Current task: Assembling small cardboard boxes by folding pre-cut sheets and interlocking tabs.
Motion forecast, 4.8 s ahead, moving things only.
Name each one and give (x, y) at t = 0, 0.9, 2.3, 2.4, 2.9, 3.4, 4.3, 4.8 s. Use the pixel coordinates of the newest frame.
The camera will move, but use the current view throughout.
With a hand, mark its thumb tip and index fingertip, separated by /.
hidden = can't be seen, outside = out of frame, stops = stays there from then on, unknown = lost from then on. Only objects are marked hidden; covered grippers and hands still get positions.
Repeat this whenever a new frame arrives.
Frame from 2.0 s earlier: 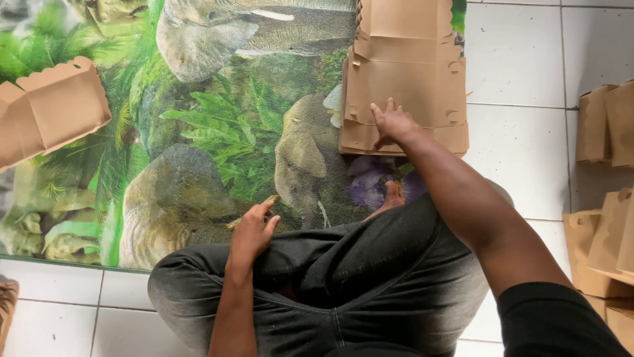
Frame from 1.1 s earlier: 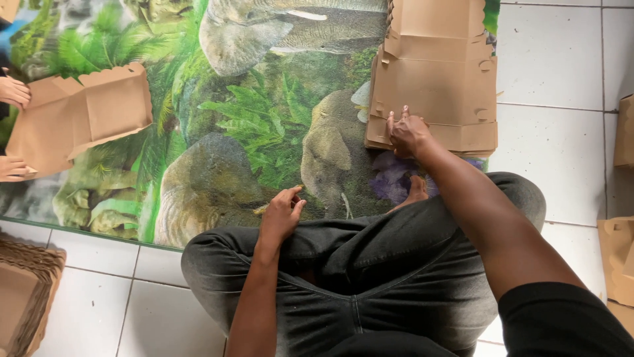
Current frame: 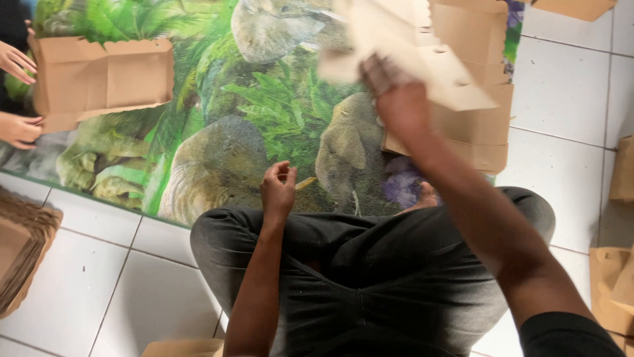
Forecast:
brown cardboard box blank with scalloped lid: (406, 45) (302, 98) stops
left hand: (294, 167)/(290, 164) (326, 194)/(322, 185) (336, 191)/(330, 166) (337, 194)/(336, 166) (334, 206)/(337, 169) (333, 204)/(336, 169) (268, 159)/(249, 156) (277, 168)/(255, 169)
right hand: (378, 84)/(364, 60) (344, 158)/(345, 148) (348, 191)/(346, 173) (349, 191)/(345, 169) (342, 180)/(343, 153) (345, 180)/(343, 156) (347, 188)/(339, 176) (340, 188)/(312, 162)

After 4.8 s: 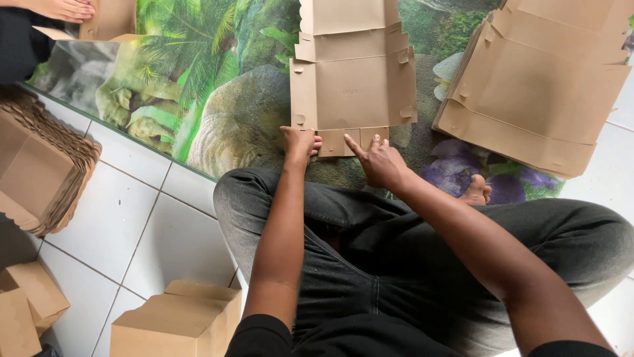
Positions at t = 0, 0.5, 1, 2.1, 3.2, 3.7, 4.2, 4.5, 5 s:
brown cardboard box blank with scalloped lid: (352, 59) (352, 59) (351, 61) (358, 67) (354, 68) (353, 68) (356, 71) stops
left hand: (310, 133)/(286, 130) (321, 145)/(284, 132) (317, 137)/(281, 127) (334, 101)/(309, 75) (342, 97)/(335, 78) (342, 97)/(336, 71) (350, 108)/(336, 81) (340, 159)/(312, 149) (331, 169)/(319, 164)
right hand: (375, 166)/(349, 133) (363, 163)/(347, 144) (362, 161)/(346, 146) (385, 96)/(392, 85) (371, 98)/(381, 88) (366, 93)/(381, 74) (376, 107)/(392, 90) (404, 164)/(414, 153) (382, 175)/(399, 159)

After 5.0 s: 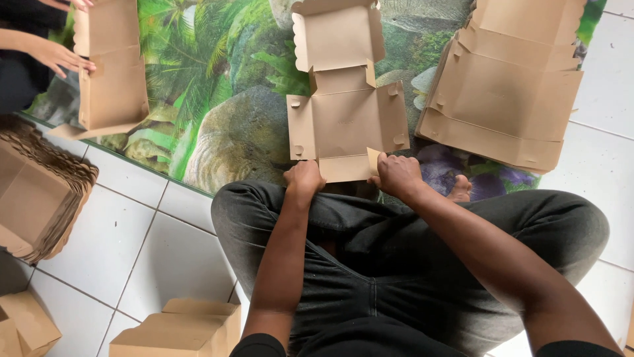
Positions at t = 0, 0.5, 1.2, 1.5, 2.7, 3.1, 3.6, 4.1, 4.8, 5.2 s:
left hand: (325, 178)/(313, 174) (304, 165)/(296, 164) (378, 158)/(373, 145) (379, 156)/(373, 143) (375, 148)/(375, 144) (376, 153)/(379, 145) (375, 156)/(377, 146) (377, 157)/(377, 146) stops
right hand: (373, 181)/(387, 165) (376, 169)/(386, 174) (379, 146)/(383, 154) (394, 138)/(401, 143) (381, 153)/(394, 144) (380, 154)/(396, 139) (380, 153)/(395, 137) (389, 154)/(389, 144) (385, 155)/(380, 146) (383, 152)/(378, 147)

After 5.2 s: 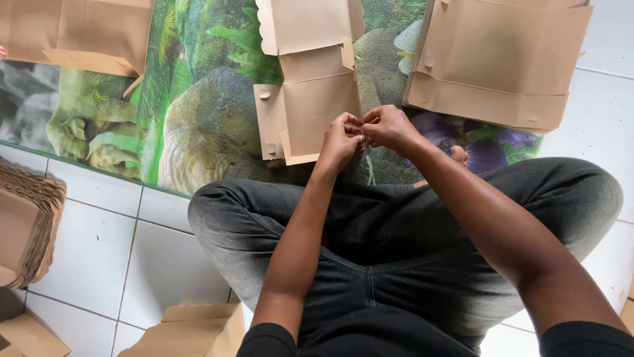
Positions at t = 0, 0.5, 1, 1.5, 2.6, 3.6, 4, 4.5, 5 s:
left hand: (364, 138)/(362, 126) (347, 131)/(352, 120) (263, 141)/(248, 133) (291, 154)/(272, 136) (303, 153)/(293, 141) (303, 145)/(295, 137) (300, 149)/(297, 141) (300, 150)/(300, 156) (290, 153)/(290, 152)
right hand: (365, 130)/(360, 124) (368, 128)/(372, 123) (339, 126)/(338, 105) (297, 151)/(300, 137) (298, 145)/(299, 144) (298, 151)/(295, 145) (304, 147)/(295, 146) (308, 148)/(299, 147) (368, 93)/(358, 68)

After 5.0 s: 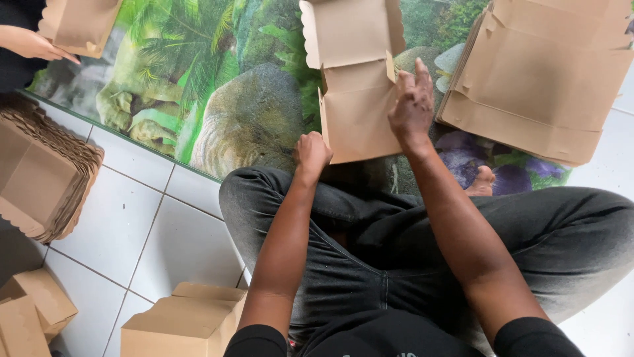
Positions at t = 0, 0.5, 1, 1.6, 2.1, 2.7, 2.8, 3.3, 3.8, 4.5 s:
brown cardboard box blank with scalloped lid: (357, 79) (359, 80) (362, 87) (366, 108) (368, 108) (367, 107) (367, 104) stops
left hand: (322, 148)/(322, 147) (340, 94)/(322, 77) (329, 91)/(331, 79) (333, 118)/(343, 93) (384, 124)/(394, 104) (404, 120)/(397, 118) (402, 119)/(398, 119) (401, 115)/(401, 110) (399, 113)/(400, 110) (408, 114)/(408, 110)
right hand: (408, 99)/(402, 75) (388, 88)/(397, 76) (380, 91)/(391, 78) (394, 116)/(389, 99) (392, 128)/(392, 108) (412, 114)/(423, 100) (412, 116)/(421, 99) (409, 117)/(419, 104) (406, 118)/(418, 108) (410, 113)/(423, 101)

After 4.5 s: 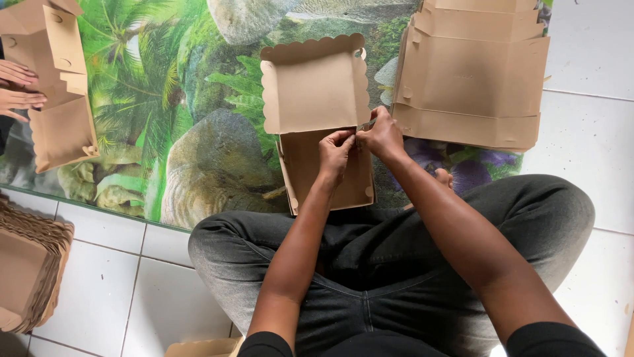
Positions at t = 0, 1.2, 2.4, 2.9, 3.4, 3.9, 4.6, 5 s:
left hand: (358, 135)/(358, 131) (368, 139)/(364, 136) (266, 145)/(251, 138) (281, 133)/(272, 124) (288, 138)/(276, 134) (281, 154)/(268, 145) (283, 153)/(277, 146) (281, 153)/(277, 148)
right hand: (360, 135)/(370, 120) (369, 135)/(367, 132) (366, 138)/(366, 136) (351, 141)/(364, 129) (277, 154)/(285, 147) (285, 152)/(284, 146) stops

